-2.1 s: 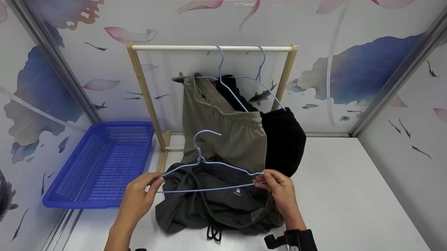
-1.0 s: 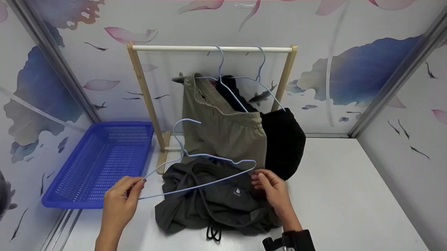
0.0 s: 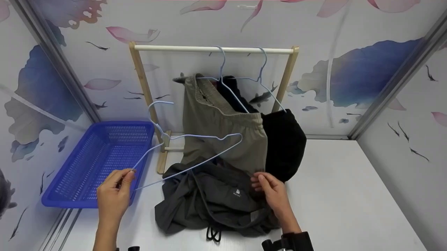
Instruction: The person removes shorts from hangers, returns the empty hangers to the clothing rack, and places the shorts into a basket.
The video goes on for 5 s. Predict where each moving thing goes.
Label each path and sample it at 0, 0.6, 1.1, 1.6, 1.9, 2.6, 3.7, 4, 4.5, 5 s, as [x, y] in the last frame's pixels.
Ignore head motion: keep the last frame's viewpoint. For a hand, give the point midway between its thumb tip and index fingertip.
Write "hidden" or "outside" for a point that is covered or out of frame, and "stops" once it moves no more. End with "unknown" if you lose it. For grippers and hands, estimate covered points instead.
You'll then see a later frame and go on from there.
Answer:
light blue wire hanger: [175, 151] [166, 143] [158, 139] [153, 137] [147, 136] [139, 132] [143, 114] [143, 107] [145, 100] [143, 94]
left hand: [138, 173] [135, 168] [127, 167] [123, 165] [119, 166] [112, 165] [116, 147] [116, 143] [118, 135] [120, 129]

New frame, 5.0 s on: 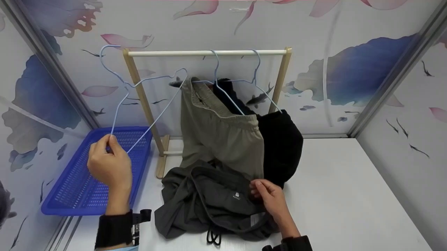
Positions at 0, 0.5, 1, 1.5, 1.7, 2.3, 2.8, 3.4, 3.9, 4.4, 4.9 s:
light blue wire hanger: [138, 100] [143, 97] [145, 93] [144, 89] [143, 89] [141, 91] [142, 96] [143, 102] [141, 102] stops
left hand: [116, 136] [122, 131] [124, 125] [122, 120] [121, 118] [119, 118] [120, 122] [122, 124] [122, 127] [140, 131] [163, 141]
right hand: [256, 183] [257, 183] [254, 184] [245, 186] [238, 187] [222, 181] [218, 179] [214, 179] [222, 179] [234, 177] [242, 177]

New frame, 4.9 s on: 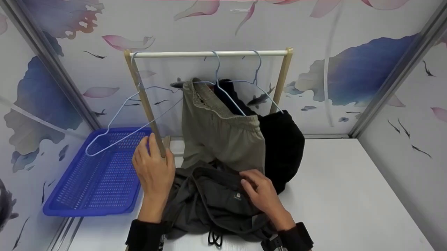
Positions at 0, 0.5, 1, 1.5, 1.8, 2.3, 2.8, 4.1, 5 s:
dark grey shorts: [214, 203] [214, 203] [214, 203] [214, 203] [214, 203] [214, 204] [213, 204] [208, 211] [206, 212]
left hand: [164, 142] [192, 155] [212, 167] [228, 183] [236, 193] [238, 206] [231, 209] [213, 200] [201, 200]
right hand: [244, 177] [251, 180] [257, 183] [259, 186] [261, 188] [264, 189] [265, 190] [251, 194] [246, 195]

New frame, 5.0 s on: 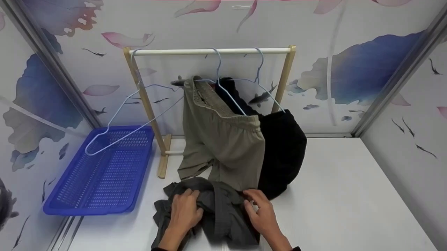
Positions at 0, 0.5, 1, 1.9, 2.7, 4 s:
dark grey shorts: [207, 212] [201, 212] [197, 212] [185, 209] [164, 189] [136, 176]
left hand: [202, 199] [191, 197] [184, 198] [170, 193] [144, 178] [110, 171]

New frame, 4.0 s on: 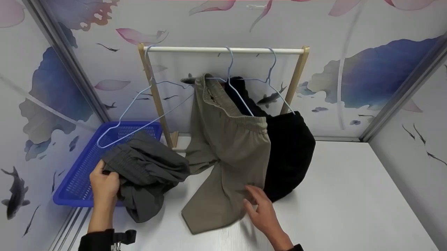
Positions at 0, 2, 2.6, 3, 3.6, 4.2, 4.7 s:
dark grey shorts: [144, 171] [99, 171] [120, 166] [124, 166] [135, 164] stops
left hand: [119, 164] [78, 173] [113, 164] [133, 163] [149, 171] [147, 172] [148, 168]

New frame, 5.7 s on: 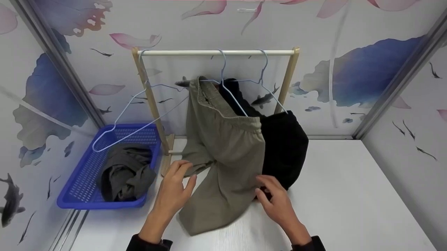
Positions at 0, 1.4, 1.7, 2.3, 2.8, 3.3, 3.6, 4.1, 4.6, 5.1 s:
left hand: [198, 170] [224, 155] [226, 151] [230, 147] [231, 146] [231, 147] [229, 148] [228, 148] stops
right hand: [259, 183] [268, 159] [269, 151] [266, 136] [260, 130] [252, 131] [251, 136] [248, 134] [252, 129] [256, 129]

